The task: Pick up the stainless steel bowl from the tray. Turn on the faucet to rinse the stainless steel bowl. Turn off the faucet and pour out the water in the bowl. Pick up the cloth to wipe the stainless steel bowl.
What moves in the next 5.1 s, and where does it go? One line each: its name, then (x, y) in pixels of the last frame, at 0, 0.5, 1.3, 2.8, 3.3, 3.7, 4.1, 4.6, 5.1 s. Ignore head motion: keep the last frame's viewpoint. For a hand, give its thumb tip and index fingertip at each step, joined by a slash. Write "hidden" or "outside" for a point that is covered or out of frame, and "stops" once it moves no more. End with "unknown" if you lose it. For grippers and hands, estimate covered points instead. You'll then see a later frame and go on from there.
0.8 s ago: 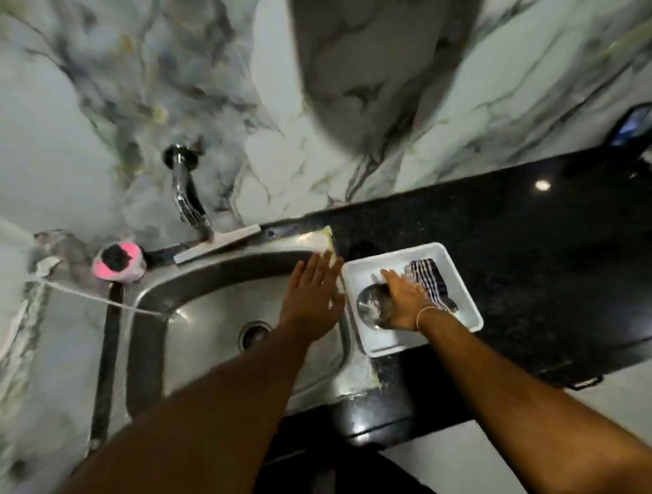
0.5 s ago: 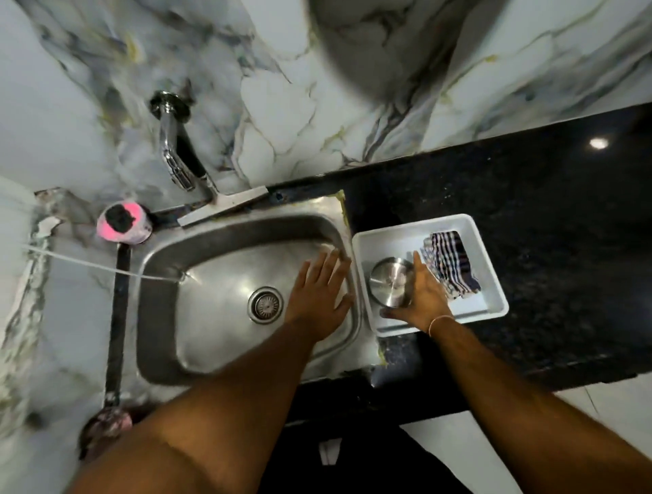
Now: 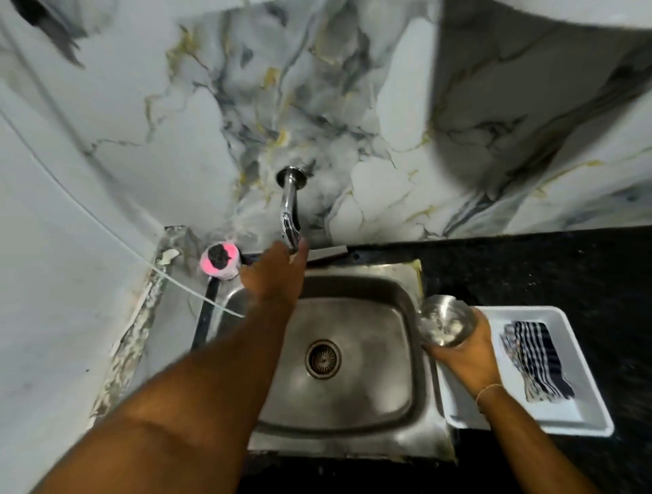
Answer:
stainless steel bowl: (445, 321) (304, 270) (290, 274) (315, 328) (318, 319) (316, 337) (321, 335) (320, 330) (295, 325)
striped cloth: (537, 360) (537, 360) (537, 360) (537, 360) (537, 360) (523, 345) (510, 341) (340, 339) (303, 358)
left hand: (306, 243)/(287, 262) (306, 243)/(293, 245) (306, 239)/(295, 243) (312, 327)/(312, 287) (337, 346)/(328, 289) (316, 312)/(323, 324) (305, 307)/(326, 316) (309, 296)/(326, 292) (280, 289)/(313, 308)
right hand: (417, 350)/(457, 312) (288, 297)/(318, 254) (279, 301)/(305, 252) (322, 306)/(315, 339) (427, 329)/(425, 333) (504, 366)/(533, 349) (521, 321)/(504, 318) (328, 321)/(322, 303) (293, 370)/(294, 352)

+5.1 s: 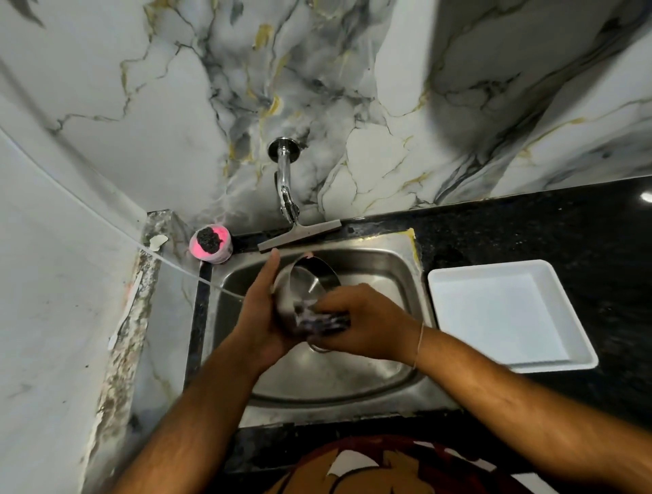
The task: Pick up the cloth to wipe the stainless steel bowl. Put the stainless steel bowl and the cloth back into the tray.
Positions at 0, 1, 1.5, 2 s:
stainless steel bowl: (306, 291) (370, 291) (444, 331) (484, 316)
striped cloth: (321, 320) (405, 327) (561, 323) (544, 308)
left hand: (289, 255)/(321, 273) (374, 260)/(392, 274) (428, 304)/(435, 310) (468, 293)/(462, 285)
right hand: (311, 333)/(310, 316) (386, 310)/(363, 298) (560, 325)/(553, 306) (534, 333)/(526, 314)

